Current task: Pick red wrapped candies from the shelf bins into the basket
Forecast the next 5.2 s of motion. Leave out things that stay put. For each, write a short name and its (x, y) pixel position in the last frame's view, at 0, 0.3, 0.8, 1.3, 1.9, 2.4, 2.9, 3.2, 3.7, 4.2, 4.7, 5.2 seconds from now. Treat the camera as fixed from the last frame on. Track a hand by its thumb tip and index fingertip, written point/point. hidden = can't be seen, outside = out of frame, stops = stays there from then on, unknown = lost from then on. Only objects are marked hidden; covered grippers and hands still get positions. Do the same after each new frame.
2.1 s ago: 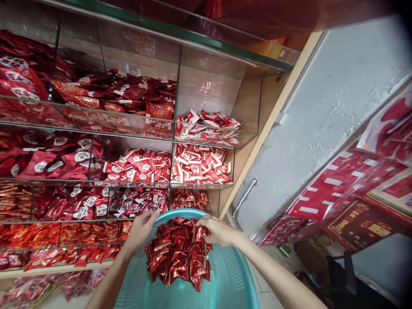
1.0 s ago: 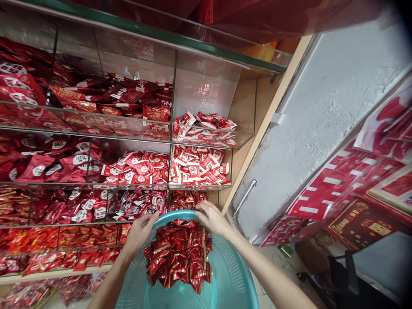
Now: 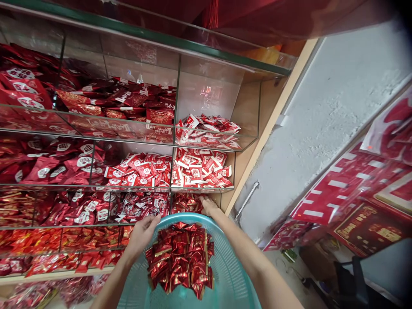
teal plastic basket: (188, 276) (189, 280) (188, 280) (188, 279) (187, 280) (187, 279) (190, 283) (193, 290) (200, 293) (190, 285) (197, 272) (194, 261)
left hand: (162, 217)/(162, 225) (162, 217)/(162, 225) (162, 217)/(162, 225) (162, 217)/(163, 223) (163, 217)/(163, 223) (160, 217)/(160, 222) (162, 224)/(160, 226) (158, 235)/(156, 237) (138, 275)/(118, 294) (144, 243)/(133, 263) (190, 213)/(184, 223) (192, 217)/(185, 217)
right hand: (205, 212)/(200, 198) (207, 212)/(203, 194) (204, 238)/(197, 220) (205, 234)/(199, 217) (191, 241)/(186, 225) (223, 244)/(223, 228) outside/(256, 278) (263, 301)/(257, 268) (244, 257)/(232, 230) (225, 248)/(213, 227) (225, 246)/(215, 224) (221, 236)/(213, 220)

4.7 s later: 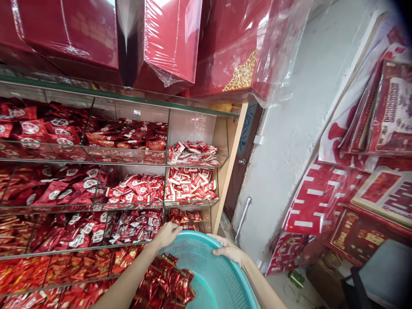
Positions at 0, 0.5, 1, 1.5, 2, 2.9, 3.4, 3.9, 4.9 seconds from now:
teal plastic basket: (190, 285) (188, 276) (190, 279) (188, 283) (190, 288) (190, 287) (190, 295) (191, 299) (190, 299)
bunch of red and white candies: hidden hidden hidden hidden hidden hidden (200, 187) (197, 239) (203, 269)
right hand: (215, 255)/(206, 235) (211, 246)/(204, 233) (215, 221)/(213, 223) (192, 196)/(193, 195) (196, 193)/(191, 195) (191, 194)/(187, 195) (200, 188)/(195, 187) (201, 232)/(200, 239) (196, 259)/(201, 263)

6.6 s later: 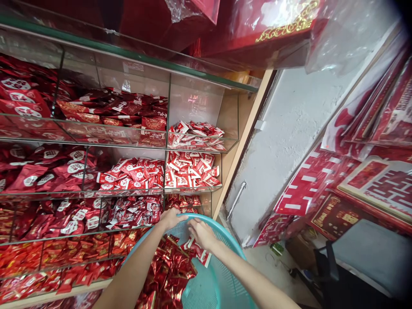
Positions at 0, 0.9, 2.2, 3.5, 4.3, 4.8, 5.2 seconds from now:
red and white wrapped candy: hidden hidden (208, 173) (200, 243) (191, 239) (187, 237) (187, 237)
right hand: (189, 230)/(187, 232) (201, 189)/(198, 187) (210, 174)/(206, 177) (195, 236)/(198, 232) (192, 230)/(192, 240) unknown

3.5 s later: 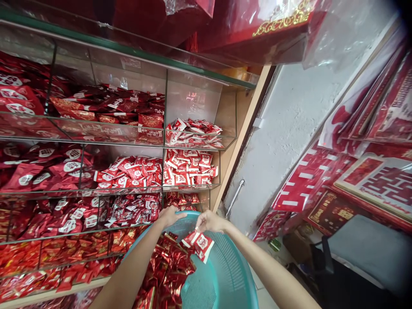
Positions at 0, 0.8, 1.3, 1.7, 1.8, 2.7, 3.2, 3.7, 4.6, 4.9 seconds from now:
red and white wrapped candy: (199, 239) (190, 236) (186, 235) stops
red and white wrapped candy: hidden hidden hidden hidden hidden (199, 191) (201, 232) (193, 233) (196, 237) (196, 237)
right hand: (194, 233)/(197, 229) (190, 227)/(190, 237) unknown

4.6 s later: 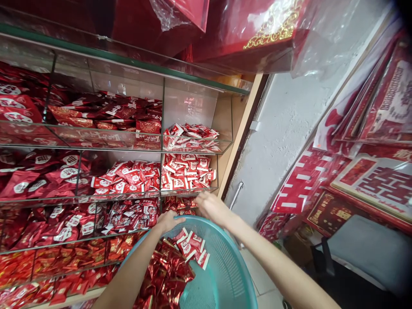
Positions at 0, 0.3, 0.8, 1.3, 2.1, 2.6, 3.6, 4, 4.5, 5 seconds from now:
red and white wrapped candy: hidden hidden hidden (210, 175) (193, 214) (180, 232) (182, 236) (182, 235) hidden hidden
red and white wrapped candy: hidden hidden hidden hidden hidden hidden (202, 175) (205, 175) (196, 232) (190, 231)
right hand: (200, 205)/(197, 207) (211, 176)/(207, 172) (213, 175)/(208, 173) (216, 179)/(211, 177) (198, 220)/(193, 210) (183, 239)/(179, 234) (203, 182)/(200, 168) (202, 180)/(203, 165) (195, 238)/(196, 226) (191, 237)/(193, 228)

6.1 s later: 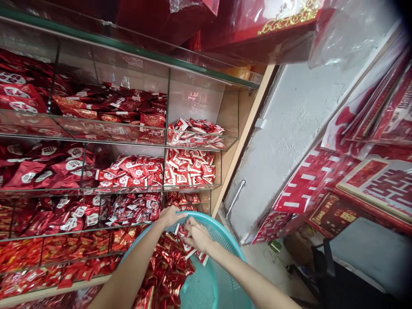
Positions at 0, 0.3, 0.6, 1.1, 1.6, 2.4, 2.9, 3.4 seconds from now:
red and white wrapped candy: (184, 231) (192, 229) (195, 233) hidden hidden hidden hidden hidden
red and white wrapped candy: hidden hidden hidden (206, 171) (206, 170) (195, 217) (189, 227) (189, 229)
right hand: (183, 240)/(184, 234) (189, 235)/(187, 223) (197, 236)/(196, 231) (205, 180)/(205, 180) (209, 174)/(209, 177) (201, 212)/(199, 216) (198, 227)/(195, 230) (208, 188)/(202, 184)

